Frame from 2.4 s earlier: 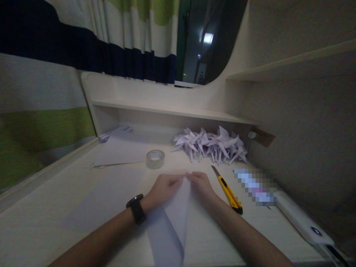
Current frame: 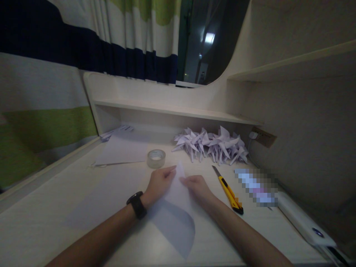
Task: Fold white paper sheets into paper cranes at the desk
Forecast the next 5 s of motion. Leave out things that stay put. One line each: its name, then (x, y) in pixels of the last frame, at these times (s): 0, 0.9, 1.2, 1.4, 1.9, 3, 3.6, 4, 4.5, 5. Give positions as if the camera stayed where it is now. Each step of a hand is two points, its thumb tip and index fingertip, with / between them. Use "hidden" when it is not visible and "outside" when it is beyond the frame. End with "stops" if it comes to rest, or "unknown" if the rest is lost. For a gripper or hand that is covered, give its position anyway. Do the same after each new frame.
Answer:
white paper sheet: (176, 208) (175, 200) (174, 198) (173, 194) (170, 190) (165, 188) (167, 189) (178, 204) (177, 212) (176, 222)
left hand: (174, 170)/(178, 167) (171, 167)/(174, 163) (170, 167)/(172, 162) (169, 165)/(171, 161) (166, 163)/(166, 158) (161, 159)/(162, 156) (162, 159)/(163, 155) (177, 170)/(179, 172) (180, 176)/(180, 179) (183, 186)/(180, 192)
right hand: (181, 179)/(183, 189) (180, 180)/(183, 191) (179, 182)/(184, 193) (178, 184)/(186, 193) (177, 186)/(187, 195) (181, 185)/(188, 194) (180, 185)/(183, 187) (183, 177)/(184, 184) (183, 179)/(186, 185) (185, 175)/(187, 185)

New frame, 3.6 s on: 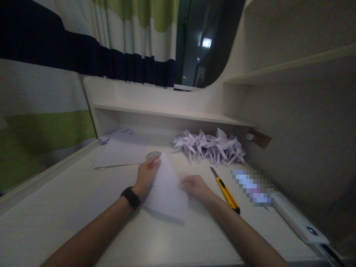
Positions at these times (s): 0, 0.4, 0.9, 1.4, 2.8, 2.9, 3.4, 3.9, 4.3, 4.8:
white paper sheet: (166, 191) (176, 205) (176, 213) (174, 223) (173, 221) (172, 222) (180, 229) (184, 233) (186, 226) (182, 222)
left hand: (161, 161)/(161, 157) (175, 171)/(177, 173) (178, 178)/(178, 180) (181, 188)/(178, 193) (179, 184)/(178, 188) (179, 184)/(177, 188) (180, 182)/(175, 191) (179, 184)/(174, 192) (176, 177)/(171, 185) (177, 177)/(169, 184)
right hand: (178, 186)/(181, 189) (181, 179)/(183, 186) (181, 181)/(184, 187) (183, 177)/(185, 187) (183, 176)/(186, 185) (182, 177)/(185, 185) (179, 185)/(184, 192) (177, 189)/(183, 196) (179, 186)/(183, 193) (181, 187)/(182, 190)

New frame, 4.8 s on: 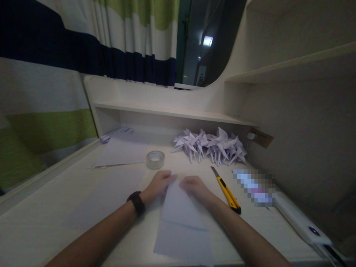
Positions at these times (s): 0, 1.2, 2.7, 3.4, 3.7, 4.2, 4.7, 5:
white paper sheet: (183, 221) (166, 197) (172, 192) (194, 221) (194, 226) (193, 230) (194, 224) (195, 217)
left hand: (178, 176)/(170, 183) (161, 160)/(155, 168) (160, 159)/(156, 167) (176, 193)/(174, 197) (178, 199)/(165, 205) (180, 203)/(179, 209) (172, 196)/(169, 200) (166, 182)/(165, 187)
right hand: (181, 186)/(182, 189) (180, 186)/(182, 190) (189, 170)/(187, 175) (184, 198)/(190, 201) (183, 204)/(188, 206) (181, 208)/(185, 210) (187, 203)/(193, 203) (188, 195)/(193, 197)

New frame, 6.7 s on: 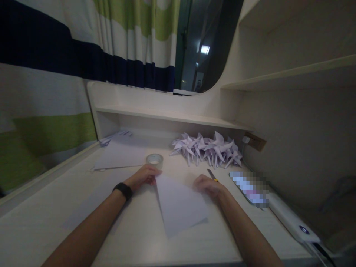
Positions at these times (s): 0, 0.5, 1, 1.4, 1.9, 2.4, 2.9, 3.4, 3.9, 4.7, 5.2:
white paper sheet: (180, 204) (182, 202) (196, 203) (210, 209) (179, 224) (177, 191) (178, 186) (181, 184) (183, 188) stops
left hand: (162, 172)/(158, 178) (164, 172)/(158, 180) (164, 184)/(162, 191) (167, 183)/(166, 189) (178, 204)/(173, 207) (172, 179)/(168, 186) (173, 174)/(173, 176) (170, 172)/(166, 180) (171, 175)/(166, 183) (171, 178)/(168, 184) (168, 180)/(169, 180)
right hand: (198, 191)/(195, 192) (192, 191)/(191, 191) (200, 185)/(202, 187) (211, 189)/(211, 190) (184, 198)/(182, 199) (197, 167)/(193, 170) (183, 179)/(181, 178) (184, 177)/(183, 180) (184, 179)/(183, 181) (185, 180)/(183, 179) (186, 182)/(184, 179)

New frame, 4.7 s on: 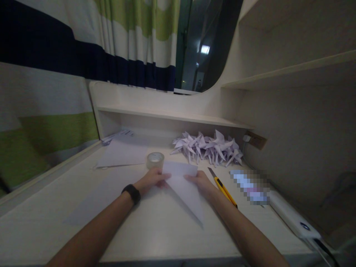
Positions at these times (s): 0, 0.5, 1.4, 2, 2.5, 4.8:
white paper sheet: (184, 186) (184, 186) (180, 197) (185, 189) (185, 178) (177, 180)
left hand: (172, 175)/(169, 181) (169, 177)/(170, 177) (170, 174)/(169, 176) (173, 179)/(174, 178) (176, 178)/(179, 181) (176, 180)/(171, 184)
right hand: (185, 177)/(183, 176) (187, 179)/(185, 177) (195, 183)/(186, 179) (198, 173)/(188, 171) (183, 181)/(184, 177) (186, 170)/(181, 177)

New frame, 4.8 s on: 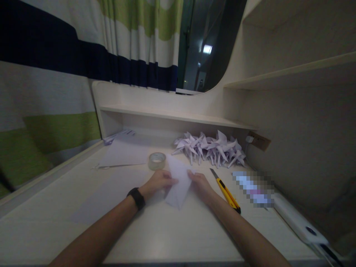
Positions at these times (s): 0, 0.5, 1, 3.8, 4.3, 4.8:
right hand: (188, 172)/(183, 179) (189, 171)/(185, 179) (191, 169)/(186, 178) (184, 178)/(181, 185) stops

